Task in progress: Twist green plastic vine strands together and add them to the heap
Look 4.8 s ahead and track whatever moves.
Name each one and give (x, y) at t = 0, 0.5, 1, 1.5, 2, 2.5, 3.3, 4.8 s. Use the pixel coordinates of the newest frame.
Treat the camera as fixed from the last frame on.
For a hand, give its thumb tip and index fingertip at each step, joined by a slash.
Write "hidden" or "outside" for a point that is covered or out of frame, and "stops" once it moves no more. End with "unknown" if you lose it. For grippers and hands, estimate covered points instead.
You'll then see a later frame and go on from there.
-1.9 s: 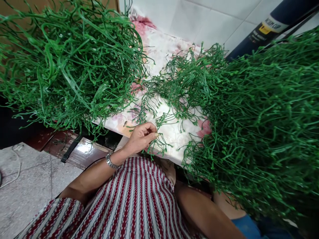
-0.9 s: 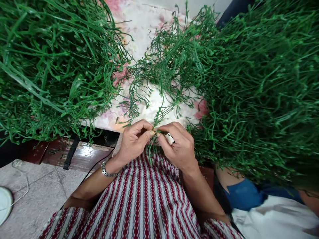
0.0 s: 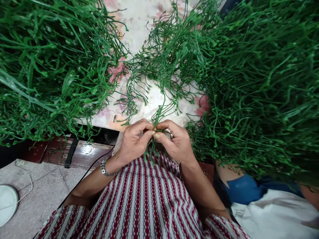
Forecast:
green plastic vine sprig: (157, 127) (158, 129) (156, 133) (153, 146) (154, 134) (156, 133) (153, 133) (152, 118)
left hand: (154, 131)/(154, 133) (153, 133)/(156, 132) (149, 136)/(146, 143) (154, 151)/(141, 157) (154, 131)/(153, 134) (154, 130)/(149, 139) (152, 126)/(150, 130) (152, 115)/(151, 122)
right hand: (156, 134)/(156, 129) (160, 131)/(157, 128) (161, 138)/(157, 139) (157, 155)/(158, 162) (151, 137)/(150, 129) (154, 137)/(152, 137) (154, 137)/(153, 140) (155, 132)/(156, 135)

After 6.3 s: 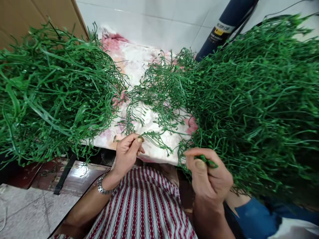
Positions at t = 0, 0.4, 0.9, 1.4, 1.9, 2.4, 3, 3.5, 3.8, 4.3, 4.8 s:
green plastic vine sprig: (152, 139) (154, 146) (152, 148) (149, 149) (148, 154) (150, 159) (149, 167) (138, 163) (146, 149) (149, 150) (146, 152)
small bunch of green plastic vine pieces: hidden (180, 145) (169, 149) (163, 154) (160, 155) (161, 156) (160, 167) (170, 162) (174, 159) (159, 148) (158, 152)
left hand: (141, 138)/(143, 142) (141, 147)/(144, 149) (145, 155)/(151, 144) (143, 148)/(150, 143) (146, 153)/(149, 154) (147, 157)/(145, 162) (149, 172)/(145, 179) (143, 155)/(143, 162) (149, 146)/(149, 149) (154, 146)/(151, 149) (150, 146)/(148, 146)

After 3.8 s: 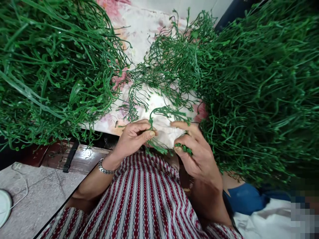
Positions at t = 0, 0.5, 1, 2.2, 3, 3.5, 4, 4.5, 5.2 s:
green plastic vine sprig: (152, 136) (156, 137) (152, 139) (150, 149) (145, 144) (145, 148) (153, 136) (151, 134) (145, 123)
small bunch of green plastic vine pieces: (184, 148) (167, 135) (165, 139) (169, 144) (167, 142) (169, 143) (170, 132) (165, 136) (160, 137)
left hand: (156, 132)/(156, 136) (161, 133)/(158, 135) (157, 133)/(155, 133) (155, 138)/(154, 140) (151, 133)/(148, 135) (148, 131)/(143, 135) (161, 130)/(159, 132) (162, 127)/(158, 130) (151, 120)/(153, 122)
right hand: (176, 143)/(173, 145) (159, 140)/(156, 136) (156, 141)/(161, 146) (163, 145)/(158, 152) (159, 145)/(159, 151) (170, 147)/(165, 153) (166, 131)/(163, 137) (150, 142)/(157, 140) (156, 137)/(154, 135)

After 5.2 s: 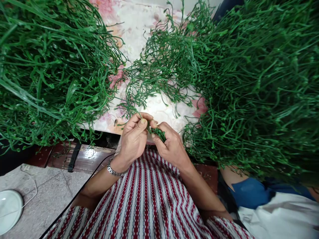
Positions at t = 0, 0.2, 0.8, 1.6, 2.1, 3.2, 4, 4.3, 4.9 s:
green plastic vine sprig: (142, 121) (141, 120) (141, 117) (146, 115) (145, 127) (145, 118) (149, 110) (148, 109) (144, 108)
small bunch of green plastic vine pieces: (159, 133) (157, 133) (158, 136) (159, 139) (161, 139) (158, 130) (163, 123) (166, 119) (157, 134)
left hand: (147, 117)/(149, 118) (142, 116)/(144, 117) (145, 111)/(149, 113) (152, 113)/(154, 113) (149, 107)/(151, 111) (152, 111)/(152, 114) (154, 100)/(156, 104) (150, 103)/(153, 105) (149, 109)/(148, 114)
right hand: (154, 134)/(153, 132) (153, 135)/(153, 136) (154, 137)/(158, 141) (153, 140)/(156, 144) (151, 142)/(149, 136) (149, 132)/(147, 130) (154, 120)/(157, 123) (155, 118)/(159, 117) (157, 133)/(147, 135)

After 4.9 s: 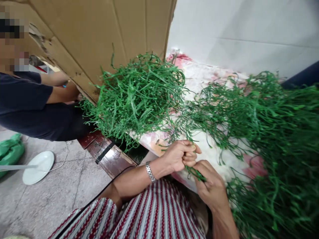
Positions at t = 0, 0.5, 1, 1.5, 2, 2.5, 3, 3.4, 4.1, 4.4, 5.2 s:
green plastic vine sprig: (192, 145) (191, 149) (197, 152) (197, 150) (193, 147) (198, 151) (197, 159) (195, 158) (198, 165) (195, 163) (191, 187)
small bunch of green plastic vine pieces: (197, 174) (192, 180) (188, 175) (191, 168) (193, 173) (192, 176) (225, 175) (208, 170) (201, 181) (192, 179) (219, 185)
left hand: (199, 148)/(196, 152) (197, 156)/(194, 162) (197, 164)/(190, 166) (197, 157)/(190, 163) (202, 156)/(198, 161) (195, 162)/(192, 168) (193, 167)/(186, 178) (191, 176)/(183, 182) (200, 152)/(201, 153) (201, 155)/(201, 157) (202, 175)/(202, 178)
right hand: (196, 173)/(186, 169) (191, 177)/(177, 170) (194, 177)/(180, 171) (187, 167)/(185, 168) (187, 171)/(183, 172) (193, 177)/(187, 175) (213, 168)/(212, 160) (199, 166)/(197, 163) (205, 179)/(196, 173) (202, 178)/(190, 170) (213, 179)/(205, 166)

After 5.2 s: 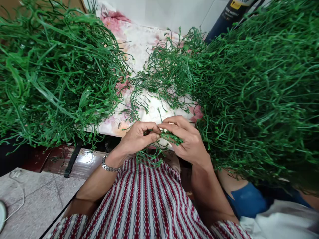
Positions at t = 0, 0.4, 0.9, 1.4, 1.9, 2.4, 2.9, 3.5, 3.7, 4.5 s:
green plastic vine sprig: (153, 150) (154, 146) (158, 149) (155, 153) (150, 147) (154, 146) (152, 148) (152, 154) (150, 158) (150, 148)
small bunch of green plastic vine pieces: (172, 137) (183, 141) (169, 137) (162, 141) (190, 133) (166, 136) (169, 137) (160, 145) (169, 144) (182, 132)
left hand: (160, 135)/(160, 138) (159, 133)/(160, 137) (157, 134)/(161, 140) (151, 138)/(160, 139) (154, 130)/(155, 132) (160, 127)/(159, 128) (163, 134)/(158, 133) (155, 141)/(147, 142) (159, 141)/(150, 144) (158, 130)/(150, 135)
right hand: (167, 135)/(159, 127) (174, 135)/(164, 125) (162, 138)/(158, 136) (167, 139)/(163, 138) (172, 132)/(171, 136) (155, 136)/(156, 136) (162, 137)/(161, 137) (165, 142)/(160, 143) (159, 143)/(160, 148) (168, 132)/(167, 133)

